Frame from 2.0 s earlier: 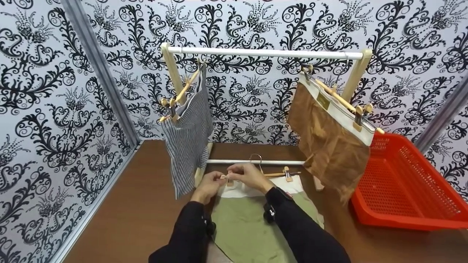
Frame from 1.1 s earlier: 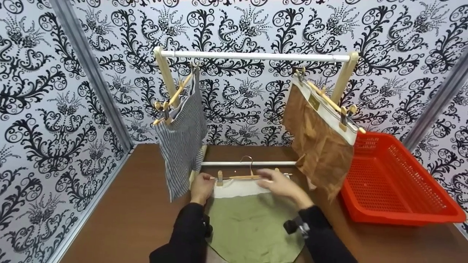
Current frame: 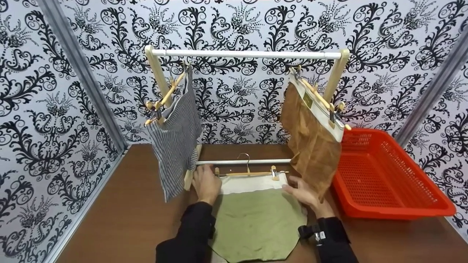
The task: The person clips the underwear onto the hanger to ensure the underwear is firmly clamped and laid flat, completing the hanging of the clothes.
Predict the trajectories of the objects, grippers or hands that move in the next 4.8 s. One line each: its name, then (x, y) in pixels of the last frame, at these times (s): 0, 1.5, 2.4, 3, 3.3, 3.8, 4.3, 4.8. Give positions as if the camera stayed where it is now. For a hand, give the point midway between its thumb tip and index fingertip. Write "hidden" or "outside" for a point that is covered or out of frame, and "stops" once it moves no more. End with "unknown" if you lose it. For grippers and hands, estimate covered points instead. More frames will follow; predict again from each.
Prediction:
left hand: (215, 174) (271, 184) (273, 178) (277, 178) (278, 179) (278, 180) (279, 174) (280, 168)
right hand: (288, 184) (282, 177) (280, 176) (284, 173) (283, 174) (282, 174) (280, 175) (278, 178)

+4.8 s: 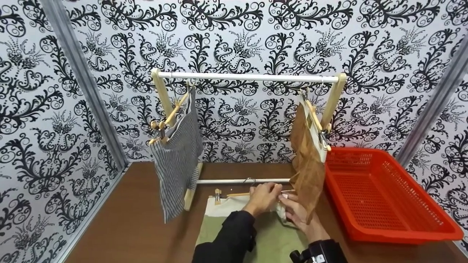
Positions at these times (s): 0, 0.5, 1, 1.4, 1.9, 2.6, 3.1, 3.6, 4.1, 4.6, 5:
left hand: (281, 188) (282, 191) (281, 188) (280, 188) (280, 187) (280, 186) (281, 188) (276, 187) (258, 192) (249, 198) (249, 200)
right hand: (279, 198) (280, 203) (284, 205) (283, 205) (287, 201) (292, 193) (292, 191) (298, 193) (284, 202) (273, 210) (274, 214)

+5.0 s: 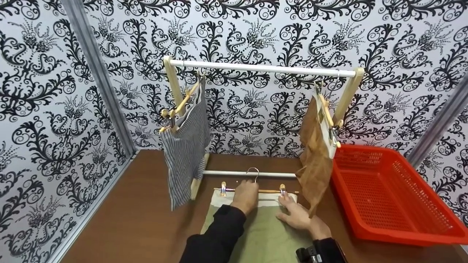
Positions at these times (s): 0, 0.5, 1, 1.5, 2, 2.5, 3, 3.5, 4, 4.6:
green underwear with white waistband: (261, 227) (261, 227) (261, 228) (260, 228) (268, 222) (270, 215) (277, 186) (262, 157) (262, 148) (254, 157)
wooden clip hanger: (254, 191) (255, 190) (255, 192) (254, 183) (267, 174) (273, 164) (276, 139) (272, 112) (268, 108) (264, 112)
left hand: (255, 193) (254, 192) (254, 192) (248, 182) (259, 173) (267, 160) (269, 128) (268, 99) (265, 91) (264, 97)
right hand: (279, 208) (279, 211) (277, 204) (299, 186) (302, 193) (308, 184) (307, 168) (295, 138) (280, 125) (271, 125)

